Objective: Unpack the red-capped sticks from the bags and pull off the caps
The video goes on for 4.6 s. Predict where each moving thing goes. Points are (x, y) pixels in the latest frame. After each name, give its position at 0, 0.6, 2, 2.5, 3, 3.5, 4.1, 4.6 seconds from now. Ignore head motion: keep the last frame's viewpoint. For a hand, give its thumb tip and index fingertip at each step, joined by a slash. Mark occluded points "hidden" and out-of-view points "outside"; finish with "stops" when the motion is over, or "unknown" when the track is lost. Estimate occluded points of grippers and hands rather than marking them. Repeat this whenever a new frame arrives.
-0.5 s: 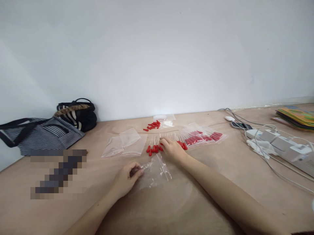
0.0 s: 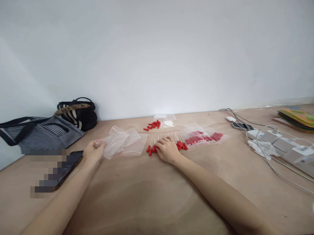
clear zip bag: (195, 137) (195, 137) (195, 137) (195, 139) (178, 156) (162, 174) (149, 169) (150, 170)
left hand: (106, 142)/(102, 142) (145, 157)/(146, 154) (151, 153)/(152, 150) (153, 156)/(155, 156) (155, 163)/(156, 155) (167, 198)/(170, 182) (170, 184)/(169, 183) (166, 173)/(166, 181)
right hand: (157, 148)/(156, 148) (170, 150)/(170, 148) (196, 138)/(196, 136) (199, 134)/(201, 138) (186, 144)/(190, 150) (179, 185)/(172, 171) (172, 169)/(168, 172) (173, 163)/(176, 162)

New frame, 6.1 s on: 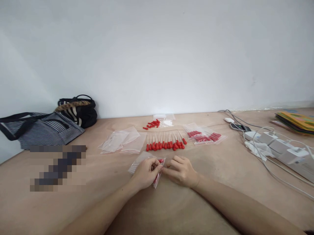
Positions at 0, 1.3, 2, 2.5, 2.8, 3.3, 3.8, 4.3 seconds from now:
bunch of red-capped sticks: hidden hidden hidden hidden (157, 169) (158, 171) (163, 167) (167, 166)
left hand: (162, 165)/(159, 171) (161, 165)/(157, 175) (150, 178)/(157, 160) (152, 178)/(157, 160) (152, 177)/(156, 160) (152, 177)/(156, 160) stops
right hand: (166, 171)/(162, 172) (166, 178)/(167, 180) (164, 173)/(163, 171) (162, 179)/(164, 169) (164, 177)/(159, 165) (165, 180)/(157, 169) (171, 170)/(165, 167) (163, 172)/(163, 169)

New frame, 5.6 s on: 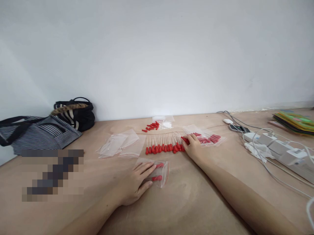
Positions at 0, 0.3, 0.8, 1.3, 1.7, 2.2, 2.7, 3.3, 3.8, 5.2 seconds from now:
bunch of red-capped sticks: (184, 140) (183, 143) (182, 144) (182, 145) stops
bunch of red-capped sticks: (156, 172) (156, 172) (156, 172) (156, 172) (156, 172) (157, 172) (160, 174) (177, 168) (182, 170) (188, 139)
left hand: (151, 182)/(157, 167) (150, 182)/(158, 166) (150, 181)/(158, 166) (150, 182)/(156, 166) (150, 179)/(157, 166) (151, 178)/(156, 166) (151, 180)/(156, 167) (151, 181)/(156, 168) (151, 181)/(157, 168) (140, 174)/(138, 169)
right hand: (184, 140)/(182, 140) (180, 143)/(180, 144) (180, 144)/(183, 146) (180, 149)/(181, 152) (164, 172)/(161, 167) (160, 181)/(162, 168) (161, 185)/(161, 173) (182, 174)/(180, 169) (186, 176)/(186, 170) (187, 140)/(189, 144)

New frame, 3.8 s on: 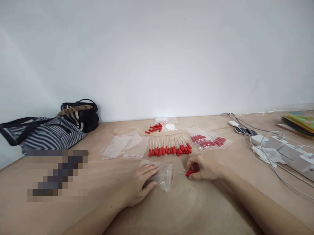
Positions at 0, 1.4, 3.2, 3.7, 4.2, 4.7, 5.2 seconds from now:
clear zip bag: (159, 176) (155, 175) (117, 150) stops
bunch of red-capped sticks: (186, 173) (193, 141) (192, 145) stops
clear zip bag: (197, 135) (197, 135) (204, 124) (161, 180) (159, 179) (156, 179) (154, 187)
left hand: (154, 183)/(160, 170) (143, 176)/(141, 170) (144, 166)/(149, 166) (162, 197)/(163, 167) (170, 197)/(171, 165) (172, 198)/(171, 163) (167, 169)/(172, 173)
right hand: (191, 179)/(190, 174) (191, 142)/(193, 146) (216, 121)/(213, 125) (170, 163)/(173, 166) (178, 177)/(177, 178) (171, 183)/(172, 181) (173, 181)/(174, 186)

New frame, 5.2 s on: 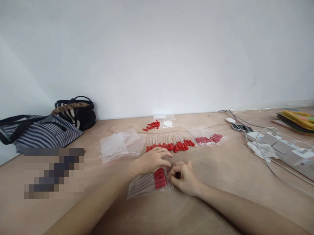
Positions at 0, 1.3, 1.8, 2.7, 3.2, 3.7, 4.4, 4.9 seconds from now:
clear zip bag: (151, 183) (151, 191) (152, 194) (154, 190) (154, 192) (154, 195) stops
left hand: (164, 165)/(169, 169) (169, 173)/(166, 176) (166, 168)/(167, 176) (166, 166)/(167, 171) (166, 166)/(167, 171) (168, 170)/(168, 175) (167, 169)/(166, 175) (167, 171)/(168, 179)

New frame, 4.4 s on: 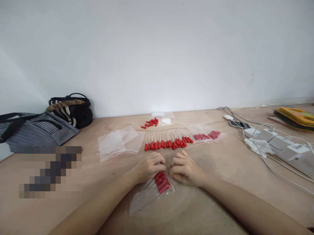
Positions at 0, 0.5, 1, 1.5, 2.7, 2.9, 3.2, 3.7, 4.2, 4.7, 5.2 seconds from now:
clear zip bag: (152, 192) (152, 192) (158, 182) (161, 172) stops
bunch of red-capped sticks: hidden hidden hidden (166, 172) (165, 173) (169, 170) (179, 166) (188, 161) (197, 136) (191, 138) (188, 139)
left hand: (165, 166)/(164, 172) (165, 168)/(166, 176) (161, 177)/(163, 161) (159, 187)/(165, 164) (157, 179)/(163, 165) (157, 179)/(163, 165) (158, 179)/(165, 166) stops
right hand: (171, 173)/(170, 176) (170, 173)/(170, 177) (177, 168)/(176, 171) (174, 178)/(173, 174) (167, 177)/(168, 176) (173, 175)/(173, 171) (182, 172)/(182, 163) (190, 167)/(189, 163) (196, 136)/(199, 138) (187, 137)/(188, 138) (188, 141)/(189, 142)

